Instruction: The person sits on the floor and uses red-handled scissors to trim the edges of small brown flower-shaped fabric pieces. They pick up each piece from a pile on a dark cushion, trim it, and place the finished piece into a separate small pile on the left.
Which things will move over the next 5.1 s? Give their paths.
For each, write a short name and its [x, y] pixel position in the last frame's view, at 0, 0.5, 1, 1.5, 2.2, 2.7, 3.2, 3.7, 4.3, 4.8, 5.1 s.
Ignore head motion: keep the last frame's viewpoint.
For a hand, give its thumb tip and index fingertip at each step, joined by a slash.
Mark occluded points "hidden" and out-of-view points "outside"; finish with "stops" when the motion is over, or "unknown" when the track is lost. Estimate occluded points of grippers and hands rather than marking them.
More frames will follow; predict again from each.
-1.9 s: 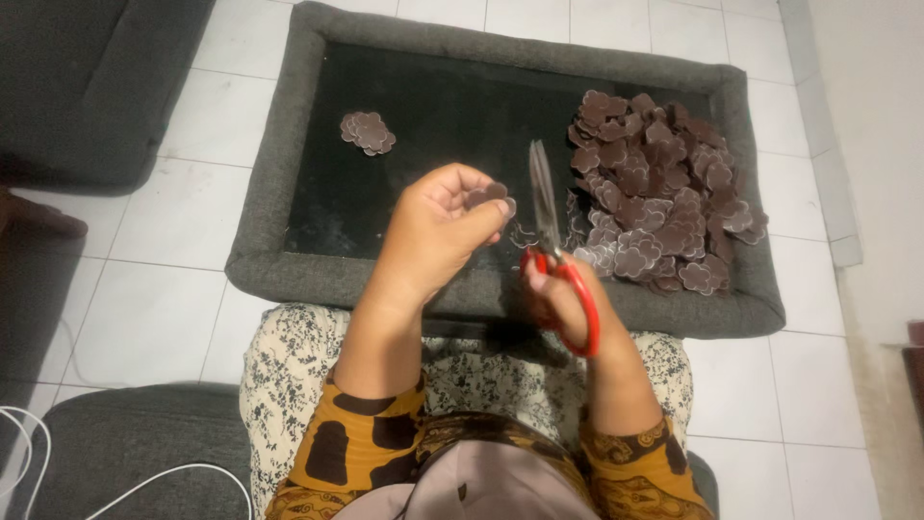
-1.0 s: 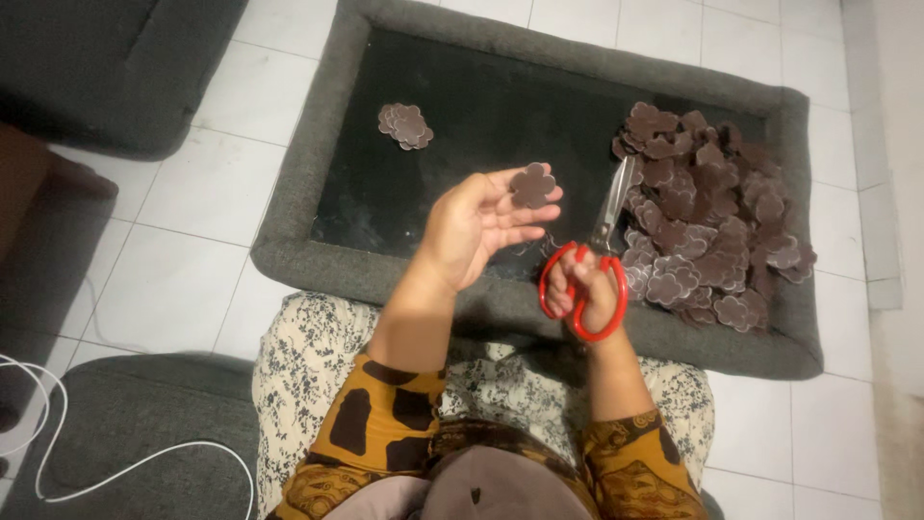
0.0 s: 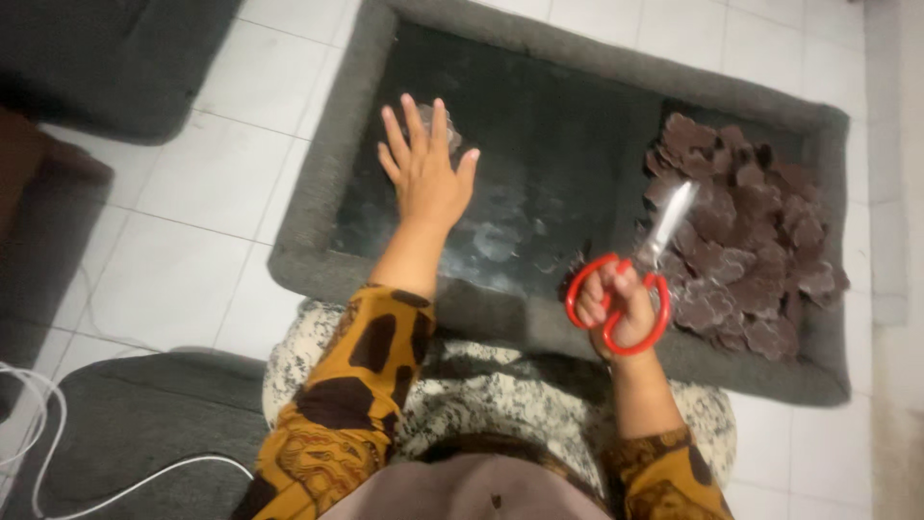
red-handled scissors: [644, 264] [624, 270] [693, 323] [691, 323] [699, 287] [724, 243] [718, 294] [728, 285] [704, 279] [707, 285] [722, 283]
brown fabric flower: [470, 157] [430, 137] stops
brown fabric flower: hidden hidden hidden [659, 229] [630, 219] [610, 242] [579, 236] [603, 260] [578, 275] [584, 250] [596, 267]
left hand: [475, 147]/[432, 90] [558, 258]/[536, 191] [632, 274]/[627, 224] [679, 271]/[694, 237] [619, 210]/[628, 200] [542, 210]/[564, 174] [559, 236]/[582, 195] [558, 249]/[596, 207] [565, 270]/[633, 246] [584, 249]/[589, 248] [575, 250]/[591, 264]
right hand: [626, 278]/[613, 281] [617, 280]/[598, 287] [673, 338]/[658, 338] [670, 338]/[653, 333] [660, 289]/[654, 297] [627, 254]/[656, 253] [631, 290]/[652, 293] [628, 279]/[655, 285] [606, 288]/[635, 287] [627, 282]/[642, 296] [625, 283]/[652, 289]

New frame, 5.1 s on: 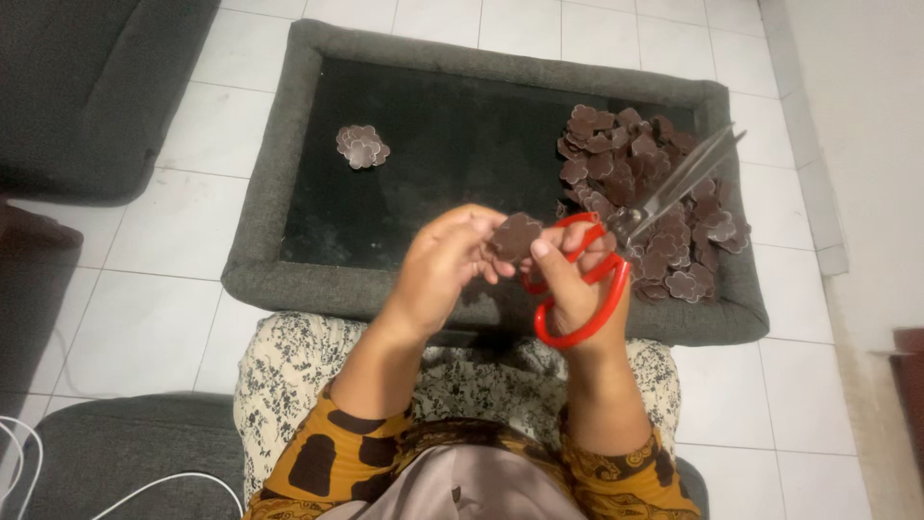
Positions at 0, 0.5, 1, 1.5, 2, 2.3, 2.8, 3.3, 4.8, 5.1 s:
red-handled scissors: [619, 233] [590, 242] [526, 276] stops
brown fabric flower: [514, 237] [497, 208] [500, 198] [499, 206] [501, 211] [499, 210] [495, 212] stops
left hand: [491, 223]/[510, 235] [493, 219]/[497, 213] [496, 207]/[491, 201] [499, 212]/[489, 218] [502, 218]/[492, 220] [499, 220]/[490, 221] [493, 220]/[486, 221] [488, 216]/[483, 217] [497, 225]/[486, 208] [497, 223]/[482, 203]
right hand: [541, 247]/[565, 249] [526, 268]/[542, 261] [484, 313]/[483, 287] [489, 309]/[486, 288] [498, 302]/[494, 300] [502, 296]/[496, 299] [506, 301]/[507, 302] [507, 304]/[511, 309] [512, 308]/[516, 307] [510, 308]/[519, 311]

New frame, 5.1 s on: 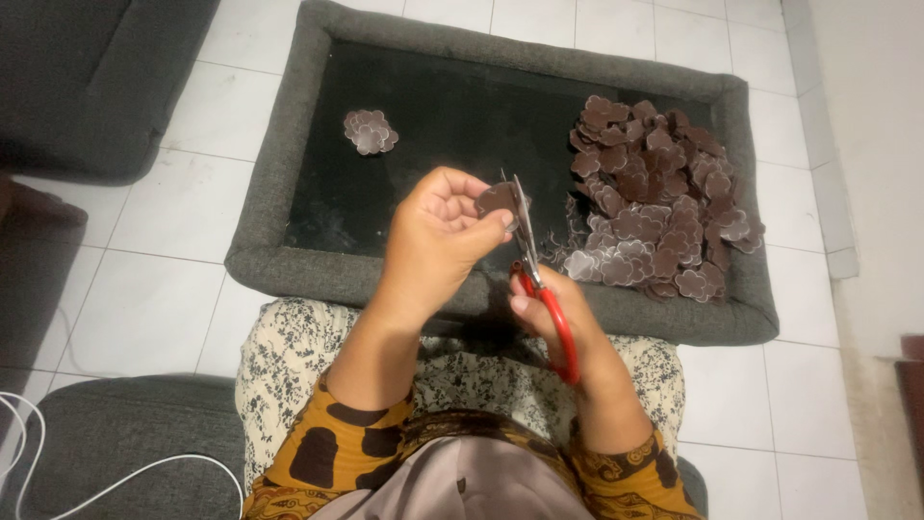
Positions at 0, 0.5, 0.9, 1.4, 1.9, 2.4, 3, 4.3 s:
brown fabric flower: [500, 204] [501, 206] [504, 212] [508, 224] [520, 231] [526, 241] [527, 236] [513, 228]
left hand: [507, 214]/[492, 194] [499, 217]/[479, 183] [508, 223]/[495, 197] [514, 231]/[508, 224] [527, 232]/[530, 230] [528, 240]/[525, 240] [532, 236]/[523, 236] [517, 221]/[518, 217]
right hand: [516, 302]/[525, 304] [513, 306]/[526, 307] [511, 313]/[515, 302] [517, 322]/[516, 308] [522, 320]/[517, 303] [528, 314]/[521, 303] [527, 307]/[528, 299] [524, 308]/[524, 304]

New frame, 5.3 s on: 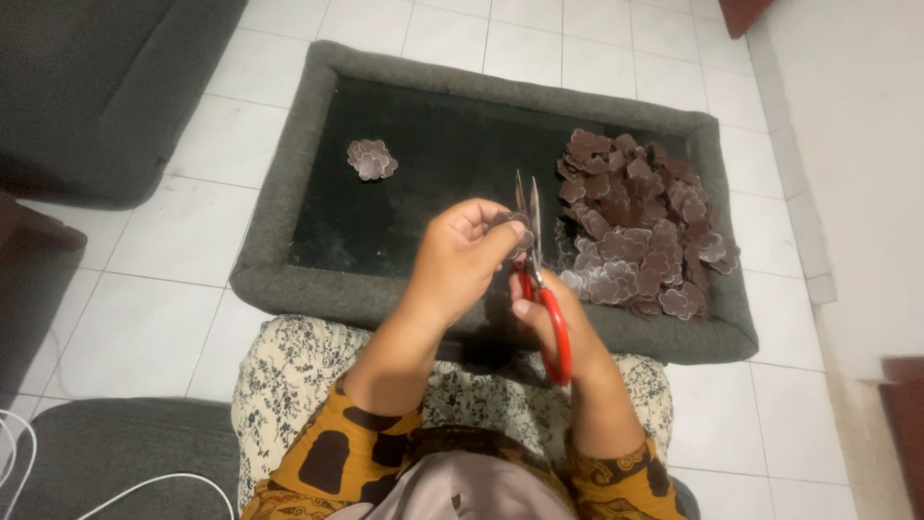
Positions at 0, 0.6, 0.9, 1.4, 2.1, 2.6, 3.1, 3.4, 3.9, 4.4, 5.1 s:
brown fabric flower: [511, 234] [510, 235] [514, 237] [504, 239] [503, 236] [500, 236] [498, 238] [496, 239] [490, 238] [497, 221] [498, 225]
left hand: [519, 227]/[521, 226] [518, 232]/[519, 228] [517, 231]/[522, 230] [513, 231]/[516, 232] [513, 228]/[514, 231] [513, 226]/[515, 226] [512, 229]/[515, 229] [509, 232]/[509, 227] [506, 235]/[502, 218] [507, 229]/[505, 222] [510, 228]/[512, 231]
right hand: [518, 305]/[514, 298] [515, 315]/[506, 281] [517, 315]/[508, 271] [512, 321]/[501, 289] [514, 318]/[499, 281] [516, 317]/[511, 305] [518, 313]/[522, 313] [518, 314]/[525, 314] [518, 317]/[528, 319] [514, 308]/[519, 313] [516, 311]/[516, 310]

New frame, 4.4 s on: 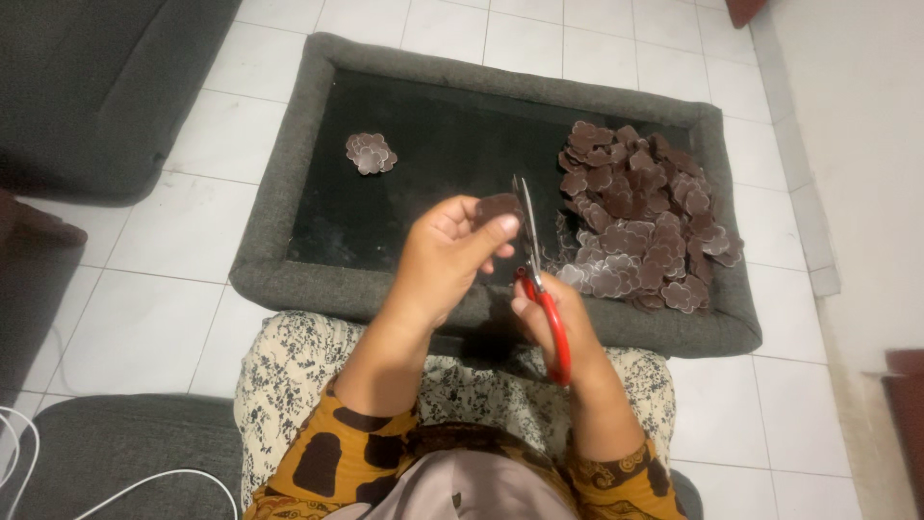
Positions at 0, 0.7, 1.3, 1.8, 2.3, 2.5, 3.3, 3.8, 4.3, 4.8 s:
left hand: [508, 223]/[506, 216] [511, 222]/[513, 225] [506, 222]/[506, 212] [505, 227]/[498, 215] [502, 230]/[493, 215] [502, 228]/[492, 213] [499, 228]/[487, 208] [501, 223]/[492, 213] [509, 230]/[505, 219] [508, 233]/[504, 222]

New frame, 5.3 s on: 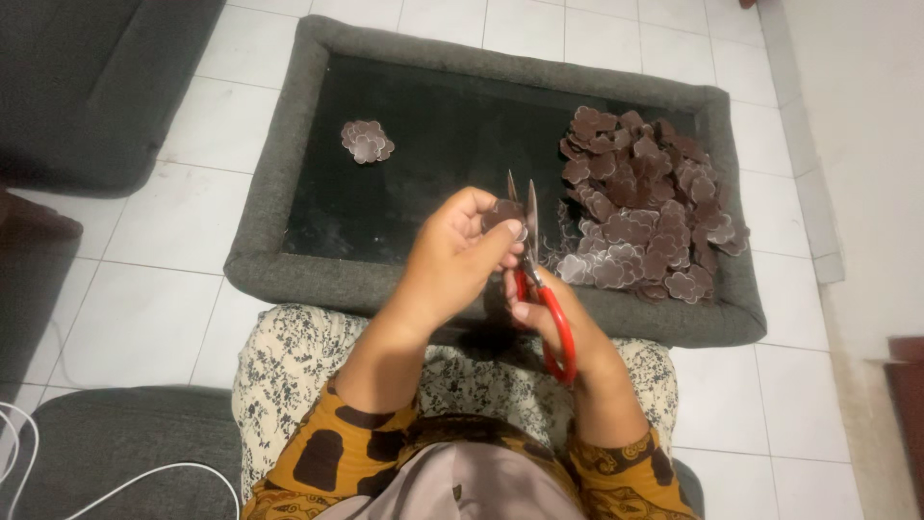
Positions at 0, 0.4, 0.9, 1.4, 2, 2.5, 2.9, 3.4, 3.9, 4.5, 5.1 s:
brown fabric flower: [505, 221] [505, 223] [501, 222] [505, 220] [514, 230] [523, 233] [525, 232] [516, 231] [522, 230] [498, 222] [502, 223]
left hand: [513, 226]/[512, 219] [511, 229]/[512, 220] [513, 231]/[512, 219] [516, 229]/[512, 217] [519, 230]/[518, 226] [528, 234]/[520, 237] [529, 235]/[522, 238] [516, 224]/[515, 229] [521, 226]/[519, 230] [504, 218]/[502, 218] [506, 221]/[504, 221]

